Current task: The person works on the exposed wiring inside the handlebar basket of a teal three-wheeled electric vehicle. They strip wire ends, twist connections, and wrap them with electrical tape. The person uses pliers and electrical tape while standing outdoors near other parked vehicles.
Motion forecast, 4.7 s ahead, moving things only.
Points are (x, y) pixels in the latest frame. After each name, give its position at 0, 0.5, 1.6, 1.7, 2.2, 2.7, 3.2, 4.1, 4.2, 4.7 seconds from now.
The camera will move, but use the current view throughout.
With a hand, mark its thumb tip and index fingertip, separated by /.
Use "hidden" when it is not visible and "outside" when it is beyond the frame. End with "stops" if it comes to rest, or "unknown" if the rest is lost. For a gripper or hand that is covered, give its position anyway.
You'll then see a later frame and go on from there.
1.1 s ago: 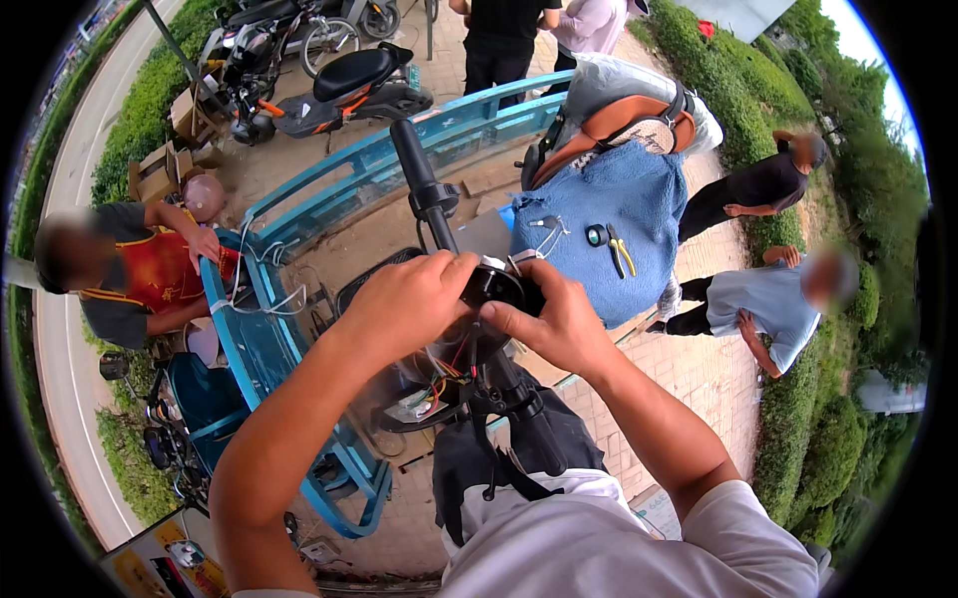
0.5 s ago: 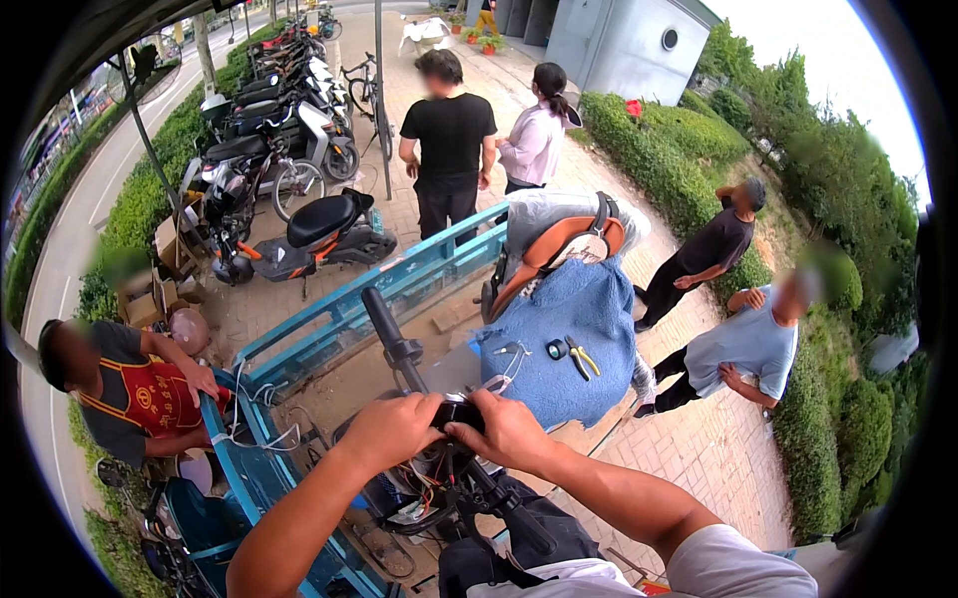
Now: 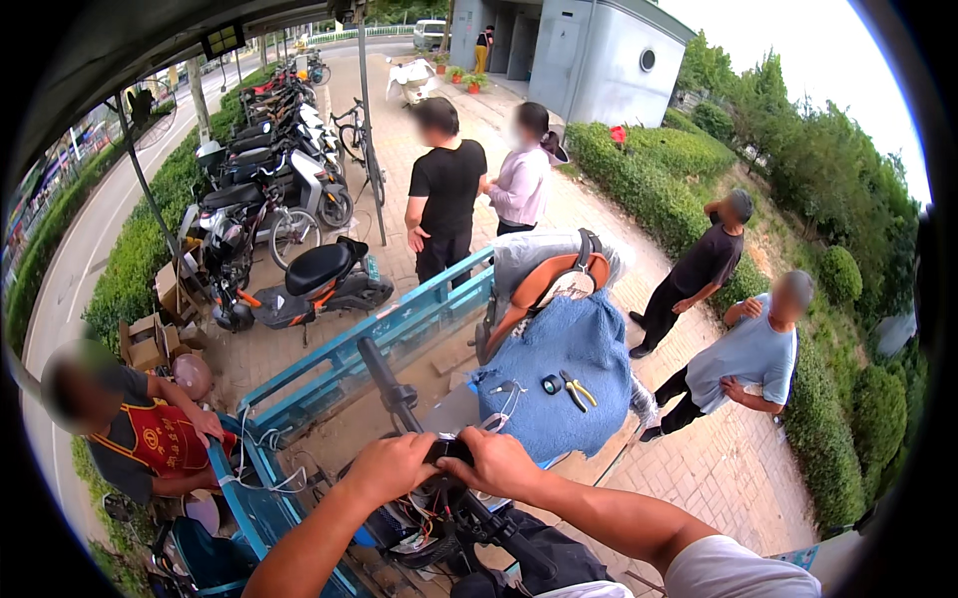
round black instrument housing: (448, 450) (445, 449) (452, 457) (454, 455) (444, 454) (452, 459) (441, 455) (427, 471) (421, 474) (414, 486)
small keys with black heads: hidden hidden hidden hidden hidden hidden hidden (580, 443) (578, 434) (560, 383)
left hand: (438, 469)/(429, 443) (436, 472)/(433, 436) (431, 471)/(426, 444) (433, 473)/(430, 444) (437, 471)/(432, 440) (440, 479)/(432, 441) (435, 471)/(429, 437) (442, 488)/(422, 461) (444, 485)/(419, 464) (425, 488)/(406, 474)
right hand: (443, 464)/(467, 446) (438, 457)/(466, 455) (457, 473)/(457, 464) (457, 474)/(462, 468) (444, 466)/(460, 459) (451, 465)/(469, 465) (446, 461)/(466, 466) (565, 465)/(561, 462) (565, 456)/(564, 451) (559, 408)/(557, 404)

